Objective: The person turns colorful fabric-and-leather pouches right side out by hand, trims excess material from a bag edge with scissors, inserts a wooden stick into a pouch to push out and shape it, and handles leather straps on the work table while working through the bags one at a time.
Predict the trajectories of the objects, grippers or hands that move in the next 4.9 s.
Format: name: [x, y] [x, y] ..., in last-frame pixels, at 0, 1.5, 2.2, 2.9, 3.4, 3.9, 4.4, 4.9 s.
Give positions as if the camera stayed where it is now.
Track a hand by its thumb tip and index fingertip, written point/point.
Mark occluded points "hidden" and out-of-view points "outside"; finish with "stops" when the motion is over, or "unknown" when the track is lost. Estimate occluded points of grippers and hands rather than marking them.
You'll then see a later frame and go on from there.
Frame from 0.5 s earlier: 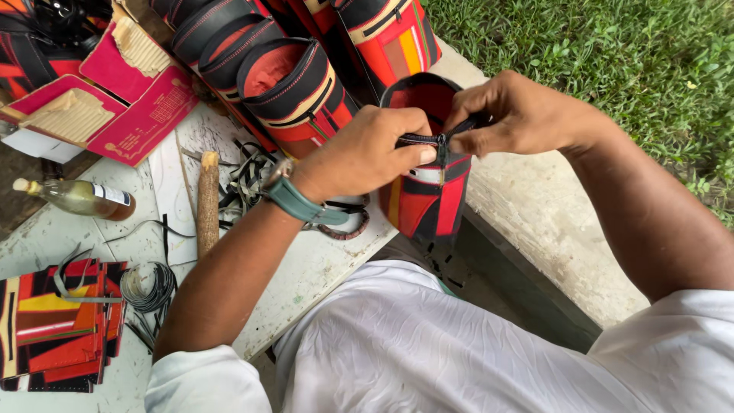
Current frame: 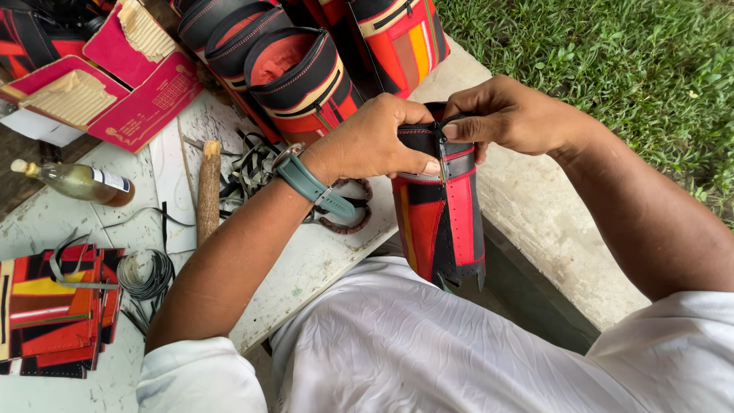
red and black patchwork pouch with white trim: [438, 197] [419, 169] [407, 156] [400, 172] [401, 173] [369, 172] [348, 237] [411, 214]
left hand: [432, 170]/[428, 144] [414, 150]/[401, 122] [353, 135]/[360, 135] [354, 191]/[366, 174] [388, 201]/[389, 187] [310, 188]/[329, 175] [275, 225]/[295, 206] [335, 182]/[353, 175]
right hand: [452, 133]/[445, 139] [428, 108]/[428, 118] [545, 407]/outside [410, 215]/[407, 214] [409, 188]/[405, 195] [435, 283]/[457, 278] [413, 235]/[386, 163] [451, 181]/[434, 153]

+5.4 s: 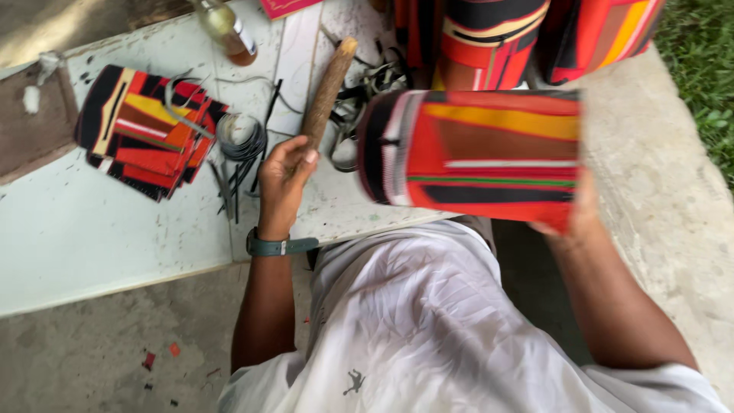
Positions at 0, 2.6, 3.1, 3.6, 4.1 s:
red and black patchwork pouch with white trim: [473, 155] [577, 143] stops
thin gray leather strap: [174, 112] [205, 91] [213, 87] [339, 118] [507, 161]
left hand: [313, 153]/[305, 135] [205, 59]/[203, 59] [192, 55]/[195, 56] [220, 37]/[223, 34] [509, 132]/[511, 125]

